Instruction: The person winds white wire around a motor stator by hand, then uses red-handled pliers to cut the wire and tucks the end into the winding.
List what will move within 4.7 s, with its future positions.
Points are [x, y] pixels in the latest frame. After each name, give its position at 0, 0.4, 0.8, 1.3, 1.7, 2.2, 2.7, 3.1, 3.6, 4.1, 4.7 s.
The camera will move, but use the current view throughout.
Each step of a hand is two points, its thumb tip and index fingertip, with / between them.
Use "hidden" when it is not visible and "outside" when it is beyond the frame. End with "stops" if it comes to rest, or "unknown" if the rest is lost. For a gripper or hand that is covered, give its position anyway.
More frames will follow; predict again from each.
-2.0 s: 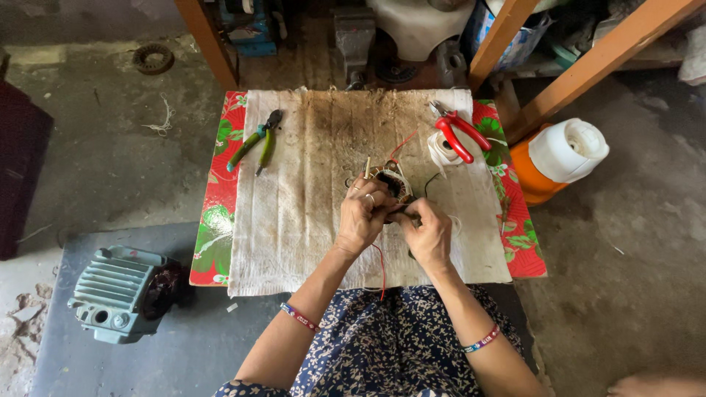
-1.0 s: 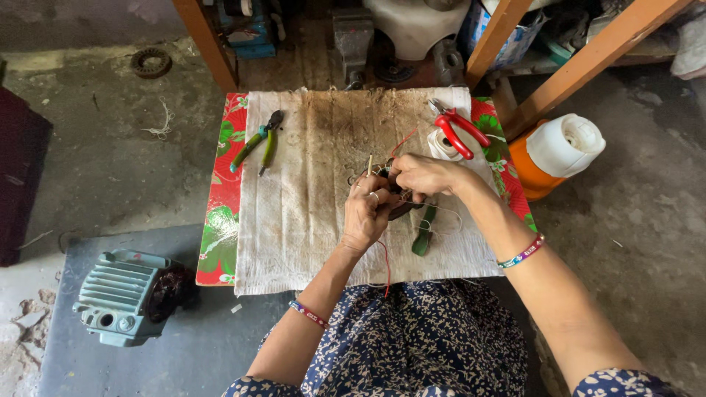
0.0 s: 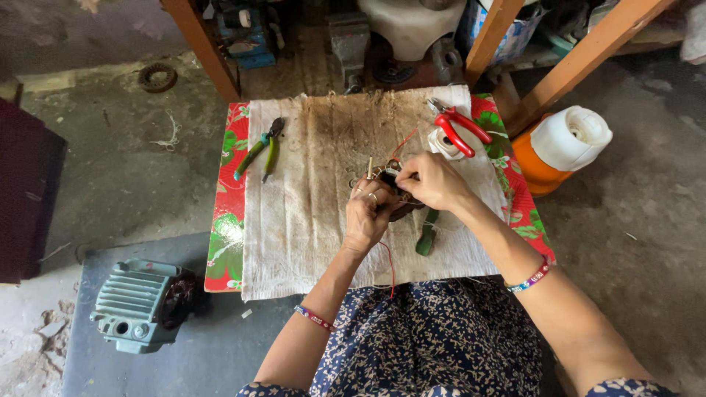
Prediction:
white binding wire: [437, 226] [426, 185] [431, 181] [421, 191] [414, 197] [405, 217] [392, 216] [395, 216] [406, 207] [418, 210] [414, 205]
right hand: [400, 183]/[400, 180] [476, 157]/[480, 151] [455, 173]/[461, 171] [436, 182]/[440, 180] [424, 188]/[427, 185] [405, 210]/[400, 209] [396, 219]/[395, 213] [404, 227]/[403, 213] [424, 205]/[424, 199] [403, 236]/[415, 231] [418, 215]/[421, 217]

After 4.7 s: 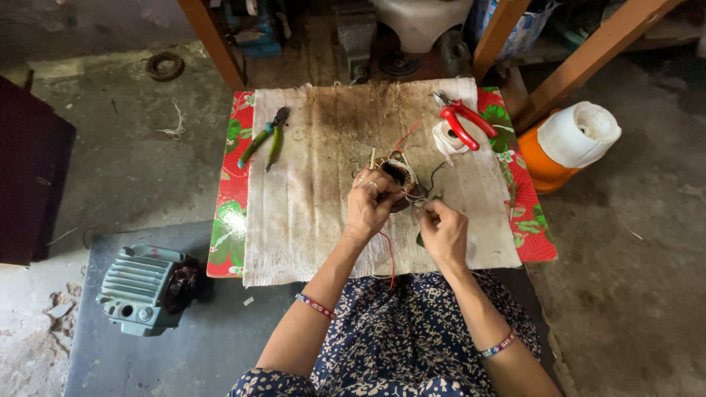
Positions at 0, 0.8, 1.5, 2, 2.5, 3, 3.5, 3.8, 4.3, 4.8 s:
white binding wire: [416, 200] [457, 253] [409, 204] [406, 189] [403, 185] [385, 182] [402, 211] [405, 198] [399, 191] [402, 210]
right hand: [420, 210]/[422, 211] [583, 357]/[576, 361] [402, 219]/[418, 199] [421, 177]/[411, 190] [398, 158]/[398, 173] [384, 179]/[390, 196] [394, 228]/[393, 233] [411, 211]/[413, 209] [400, 185]/[402, 199] [400, 221]/[405, 230]

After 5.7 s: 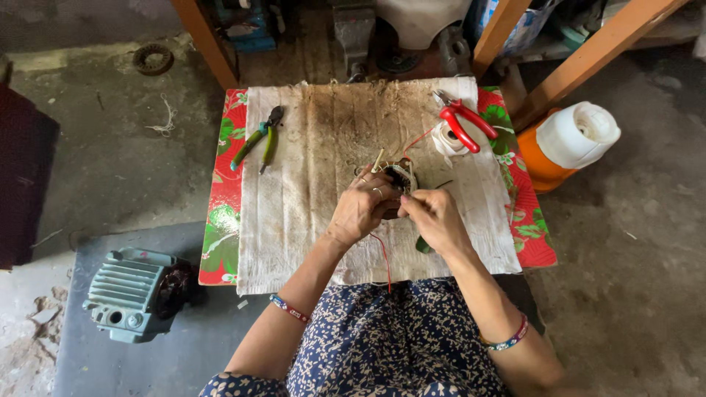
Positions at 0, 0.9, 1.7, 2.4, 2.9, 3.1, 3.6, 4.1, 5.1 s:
white binding wire: [402, 192] [394, 207] [402, 195] [396, 199] stops
left hand: [392, 207]/[397, 197] [392, 197]/[390, 194] [395, 197]/[392, 196] [401, 201]/[397, 194] [400, 202]/[398, 173] [402, 200]/[400, 183] [396, 199]/[397, 189] [398, 196]/[394, 185] [388, 193]/[396, 184]
right hand: [403, 200]/[404, 216] [417, 271]/[418, 274] [412, 195]/[411, 183] [410, 191]/[407, 185] [407, 193]/[405, 190] [405, 192]/[402, 189] [405, 201]/[409, 186] [405, 195]/[405, 186] [400, 200]/[403, 193]

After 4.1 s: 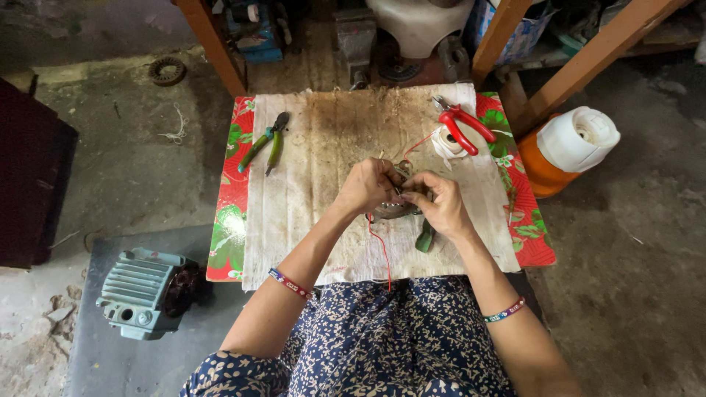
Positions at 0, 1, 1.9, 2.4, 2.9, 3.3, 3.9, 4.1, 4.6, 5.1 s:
white binding wire: [396, 198] [394, 201] [392, 200] [393, 201] [392, 200] [395, 199] [404, 202] [407, 203] [407, 205] [407, 211]
left hand: [399, 197]/[395, 186] [389, 194]/[397, 185] [386, 192]/[398, 171] [388, 197]/[396, 177] [396, 194]/[393, 187] [401, 193]/[391, 188] stops
right hand: [406, 195]/[405, 186] [401, 200]/[403, 194] [401, 201]/[404, 197] [401, 197]/[406, 195] [402, 198]/[404, 194] [400, 194]/[406, 193] [409, 204]/[414, 203] [416, 207]/[417, 202] [417, 205]/[420, 208] [423, 227]/[428, 220]

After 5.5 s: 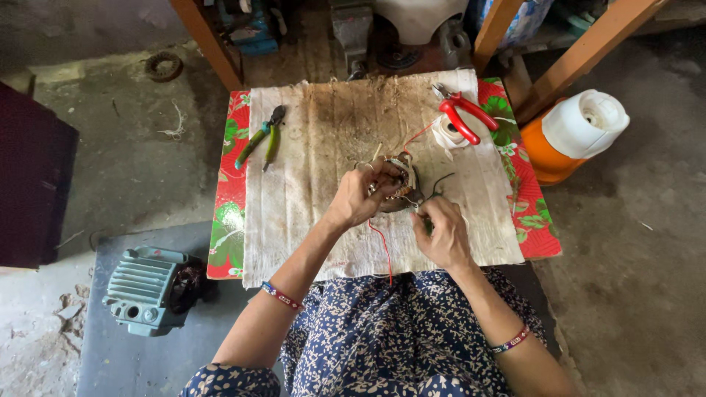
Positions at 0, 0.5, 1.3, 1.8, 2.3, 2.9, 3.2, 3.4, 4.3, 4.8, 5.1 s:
white binding wire: [411, 202] [394, 199] [400, 199] [404, 200] [402, 200] [404, 196] [403, 196] [401, 204] [404, 197] [405, 193] [401, 198]
left hand: [391, 187]/[395, 173] [394, 202]/[393, 189] [388, 195]/[387, 185] [401, 206]/[399, 188] [394, 198]/[398, 187] [390, 196]/[393, 188] [393, 200]/[390, 191] [392, 198]/[391, 186] [396, 197]/[392, 185] [390, 194]/[392, 187] [391, 198]/[392, 188]
right hand: [415, 216]/[423, 216] [400, 203]/[404, 191] [399, 191]/[405, 189] [409, 179]/[412, 183] [398, 207]/[411, 199] [419, 202]/[416, 195] [413, 206]/[414, 205] [407, 208]/[407, 207] [407, 182]/[410, 192] [410, 199]/[409, 205] [405, 201]/[407, 202]

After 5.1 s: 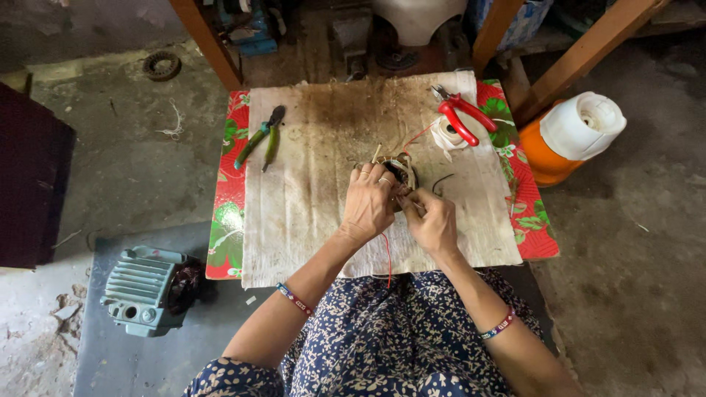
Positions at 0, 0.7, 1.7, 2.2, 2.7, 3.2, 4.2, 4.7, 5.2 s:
left hand: [391, 198]/[392, 187] [389, 199]/[394, 187] [393, 201]/[394, 194] [396, 203]/[392, 192] [402, 194]/[399, 173] [398, 198]/[393, 174] [396, 171]/[389, 167] [400, 195]/[392, 188] [401, 201]/[396, 185]
right hand: [405, 201]/[408, 201] [405, 198]/[408, 204] [404, 199]/[409, 207] [409, 207]/[412, 202] [410, 195]/[418, 189] [407, 200]/[411, 203] stops

